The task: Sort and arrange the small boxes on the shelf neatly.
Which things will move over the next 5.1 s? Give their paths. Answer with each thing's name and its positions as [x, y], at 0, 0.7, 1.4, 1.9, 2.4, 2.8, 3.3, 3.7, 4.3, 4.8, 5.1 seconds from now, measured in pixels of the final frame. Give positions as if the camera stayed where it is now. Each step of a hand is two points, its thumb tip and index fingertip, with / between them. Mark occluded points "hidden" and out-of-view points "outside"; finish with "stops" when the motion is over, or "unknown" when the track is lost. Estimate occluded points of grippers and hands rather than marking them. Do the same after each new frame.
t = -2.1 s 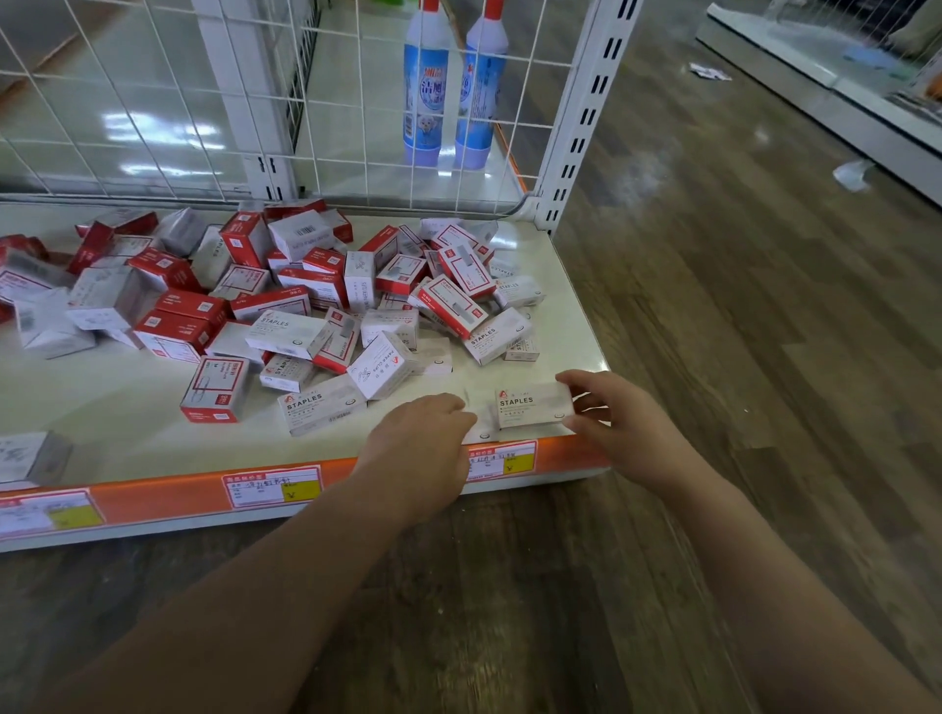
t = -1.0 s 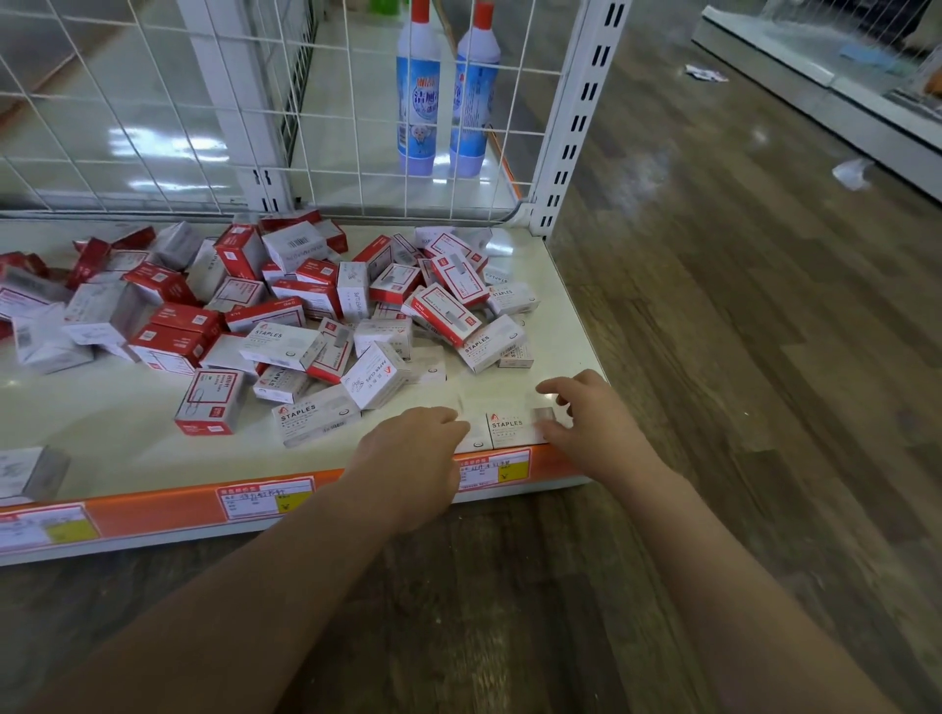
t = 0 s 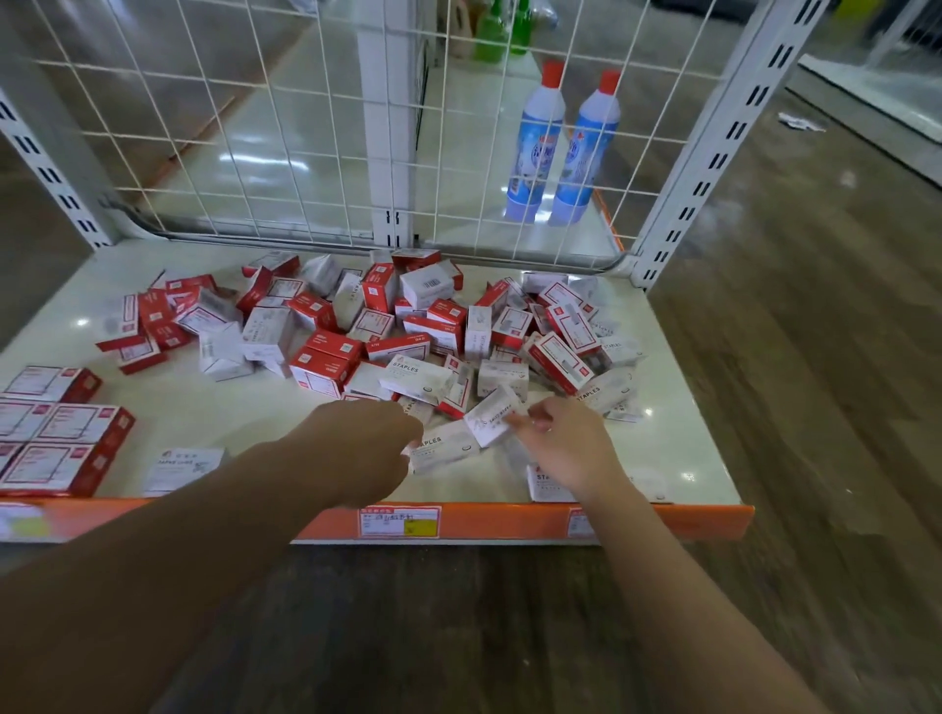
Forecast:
white paper clips box: [495, 417] [464, 425] [442, 396] [453, 408] [451, 420] [439, 420] [326, 441] [260, 448] [233, 470] stops
left hand: [412, 447]/[429, 429] [454, 437]/[450, 394] [417, 380]/[418, 408] [420, 413]/[426, 402] [425, 448]/[425, 416] [414, 440]/[417, 414] [228, 426]/[247, 406] [190, 469]/[229, 435] [188, 500]/[238, 443] [196, 483]/[243, 437] [202, 467]/[249, 422]
right hand: [507, 409]/[518, 419] [475, 429]/[467, 402] [450, 435]/[470, 384] [467, 432]/[475, 380] [476, 440]/[474, 381] [460, 444]/[460, 385] [359, 452]/[359, 406] [289, 460]/[301, 418] [270, 462]/[289, 443] [275, 458]/[274, 435] [273, 457]/[265, 435]

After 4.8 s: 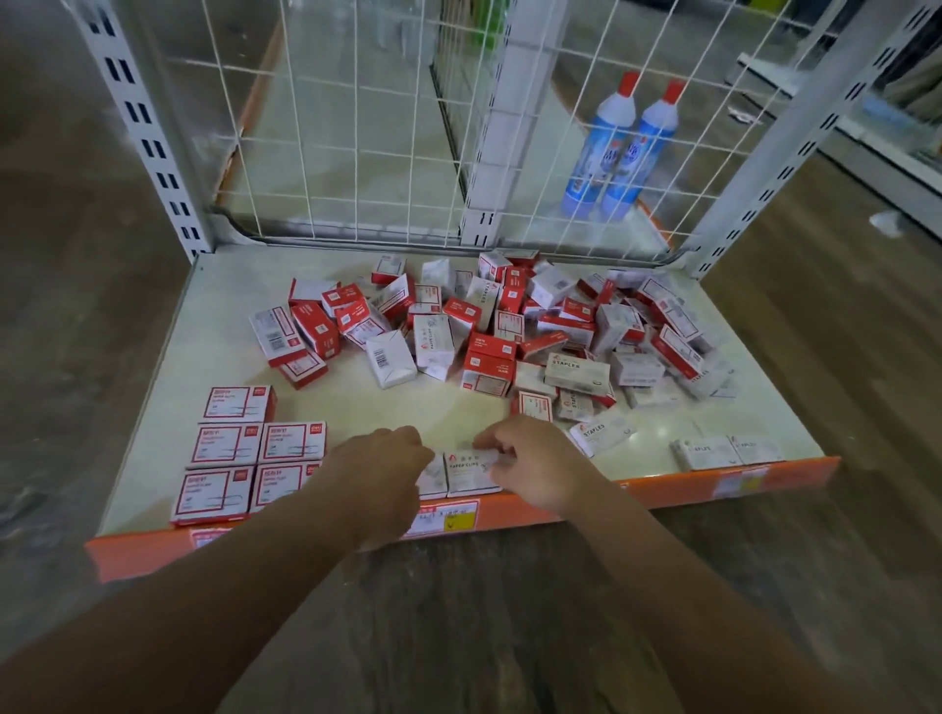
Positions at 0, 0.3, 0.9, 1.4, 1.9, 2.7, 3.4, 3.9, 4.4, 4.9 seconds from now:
red and white small box: [533, 408] [533, 408] [533, 408] [533, 408] [533, 408] [526, 422] [528, 424] [504, 413] [471, 428] [466, 434]
left hand: [434, 486]/[447, 440] [433, 470]/[451, 426] [426, 475]/[446, 429] [434, 469]/[447, 426] [477, 460]/[485, 427] [472, 466]/[482, 426] [476, 471]/[482, 425] [465, 407]/[445, 380] [446, 439]/[442, 408] [442, 446]/[437, 415]
right hand: [490, 456]/[470, 435] [484, 455]/[460, 436] [474, 457]/[456, 436] [478, 454]/[467, 429] [546, 430]/[554, 417] [524, 428]/[534, 406] [522, 436]/[535, 413] [506, 430]/[513, 395] [486, 442]/[483, 394] [483, 449]/[475, 398]

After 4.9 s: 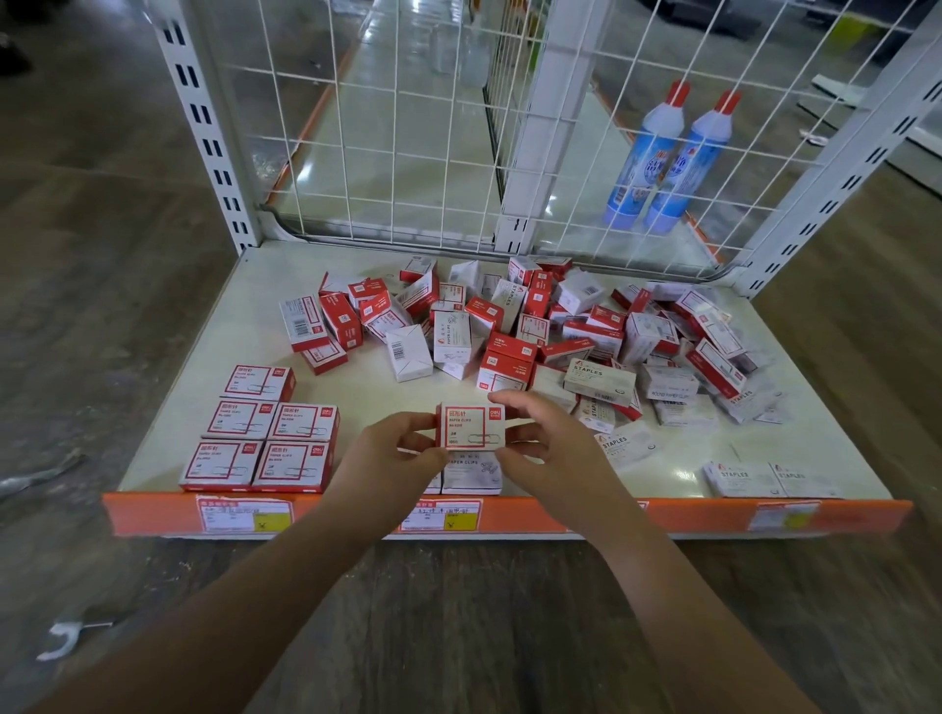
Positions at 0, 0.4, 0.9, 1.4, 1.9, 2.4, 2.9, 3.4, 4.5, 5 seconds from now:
red and white small box: [471, 427] [447, 417] [375, 375] [296, 376] [290, 381] [295, 382] [295, 384] [297, 383] [308, 384] [308, 384]
left hand: [446, 437]/[445, 407] [409, 427]/[414, 397] [278, 401]/[282, 360] [281, 393]/[279, 361] [288, 394]/[304, 351] [286, 396]/[298, 351] [255, 401]/[252, 358] [261, 401]/[251, 360] [320, 406]/[331, 380] [320, 406]/[335, 378]
right hand: [489, 445]/[485, 392] [461, 439]/[465, 393] [392, 388]/[396, 359] [326, 384]/[317, 354] [323, 392]/[317, 367] [326, 391]/[317, 370] [321, 393]/[317, 371] [321, 394]/[317, 372] [407, 384]/[424, 356] [383, 372]/[417, 369]

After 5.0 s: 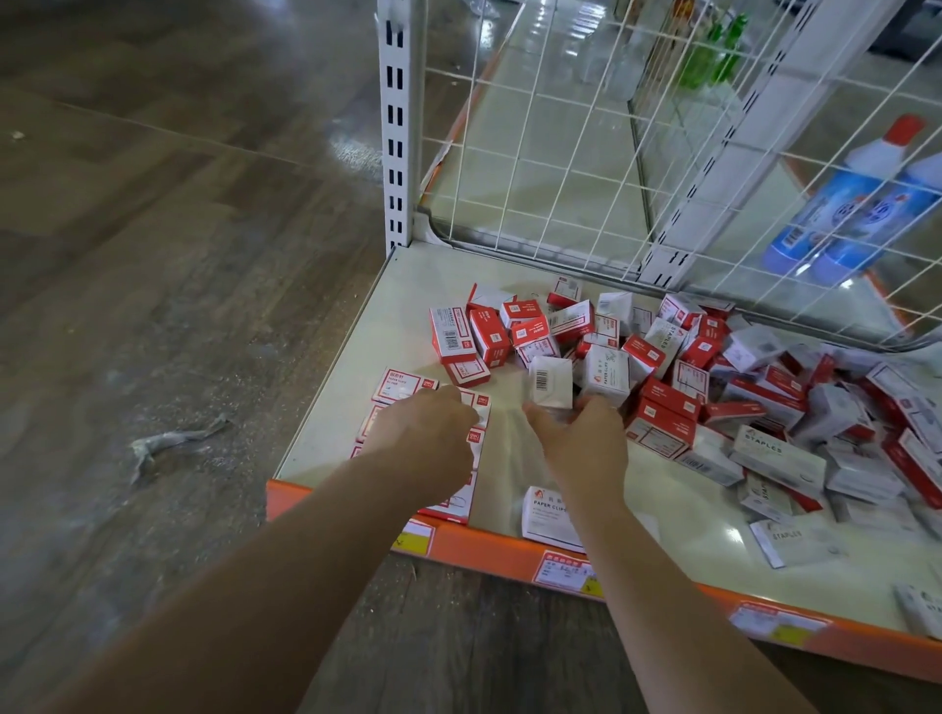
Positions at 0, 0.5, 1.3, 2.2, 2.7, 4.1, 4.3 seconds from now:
white paper clips box: [551, 383] [563, 406] [602, 463] [595, 478] [577, 468] [607, 474] [607, 466]
left hand: [469, 429]/[482, 399] [478, 438]/[485, 396] [570, 437]/[569, 454] [576, 430]/[570, 481] [559, 452]/[561, 437] [573, 487]/[569, 445] [558, 479]/[560, 449]
right hand: [528, 401]/[560, 402] [566, 421]/[581, 411] [617, 487]/[627, 433] [606, 494]/[611, 457] [608, 507]/[618, 441] [618, 500]/[629, 451] [617, 488]/[621, 439]

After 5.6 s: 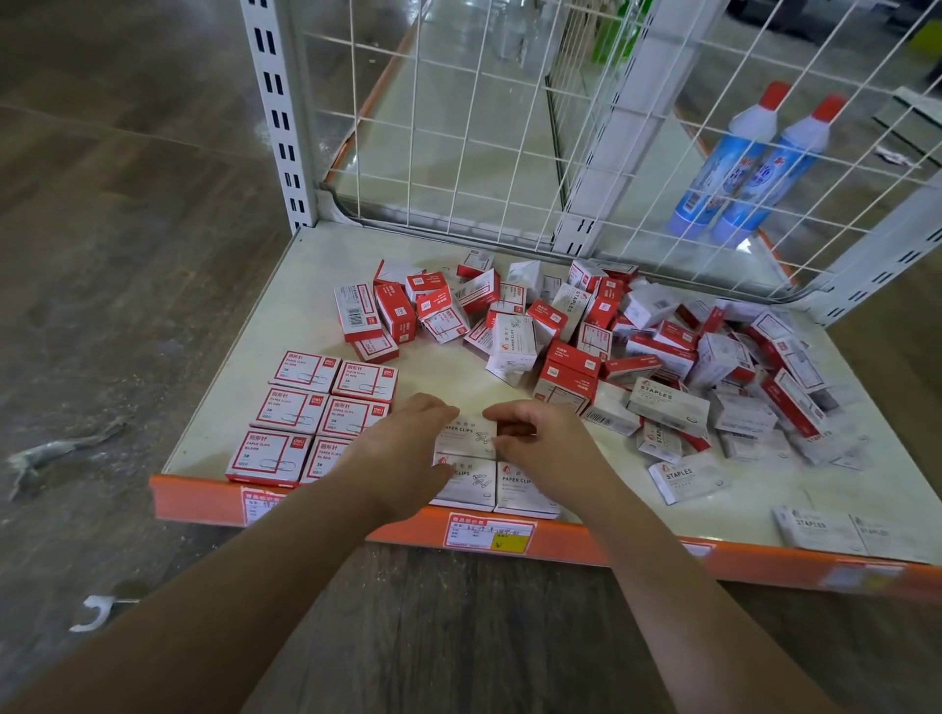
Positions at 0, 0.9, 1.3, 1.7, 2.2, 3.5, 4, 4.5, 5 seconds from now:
white paper clips box: [512, 342] [512, 337] [511, 346] [485, 383] [488, 411] [485, 393] [496, 410] [538, 413] [527, 438]
left hand: [462, 456]/[465, 389] [451, 384]/[460, 371] [438, 383]/[448, 374] [443, 368]/[444, 386] [464, 391]/[460, 375] [446, 405]/[454, 386] [464, 427]/[470, 401] [478, 440]/[479, 399] [494, 459]/[505, 424]
right hand: [494, 435]/[481, 407] [486, 346]/[517, 346] [505, 362]/[516, 350] [494, 407]/[501, 359] [512, 411]/[508, 355] [499, 421]/[499, 368] [514, 433]/[511, 373] [551, 430]/[541, 401] [541, 451]/[534, 417]

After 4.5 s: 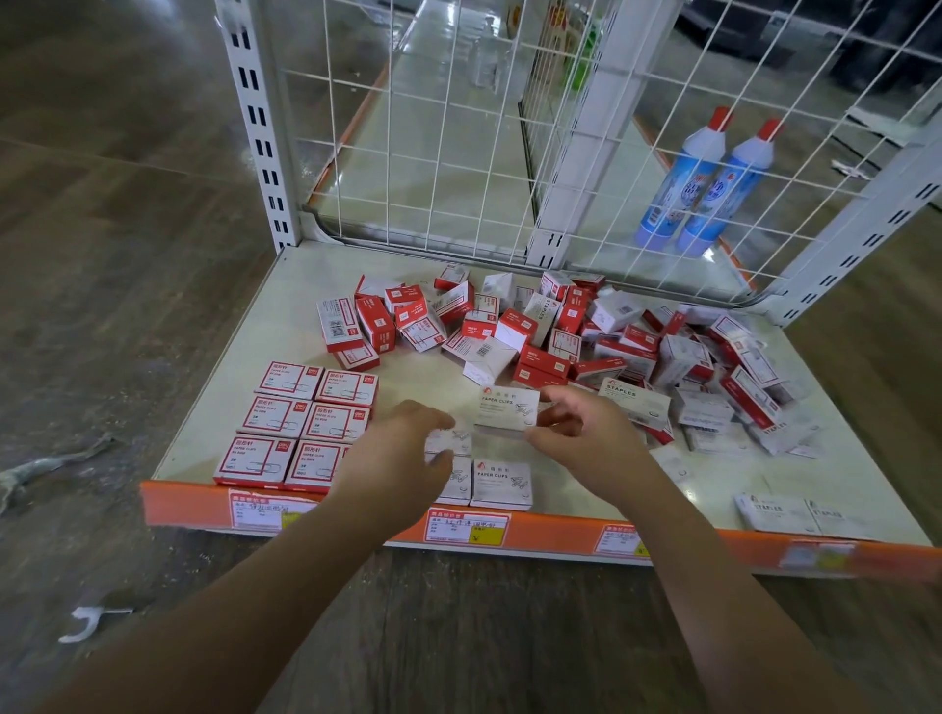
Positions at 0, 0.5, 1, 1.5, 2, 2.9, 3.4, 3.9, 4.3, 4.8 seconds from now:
white paper clips box: [506, 409] [500, 435] [499, 441] stops
red and white small box: [537, 380] [537, 380] [537, 380] [537, 380] [540, 383] [528, 399] [516, 405] [508, 443] [522, 405] [501, 392]
left hand: [453, 438]/[454, 400] [469, 456]/[480, 423] [472, 444]/[488, 410] [487, 442]/[500, 403] [498, 436]/[509, 409] [498, 415]/[481, 375] [486, 406]/[483, 404] [500, 437]/[487, 417] [489, 438]/[477, 395] [472, 412]/[470, 380]
right hand: [520, 425]/[511, 399] [514, 447]/[508, 417] [510, 431]/[511, 414] [566, 392]/[559, 392] [546, 401]/[547, 385] [545, 394]/[530, 375] [536, 409]/[523, 386] [510, 427]/[498, 400] [534, 390]/[531, 367] [516, 401]/[518, 366]

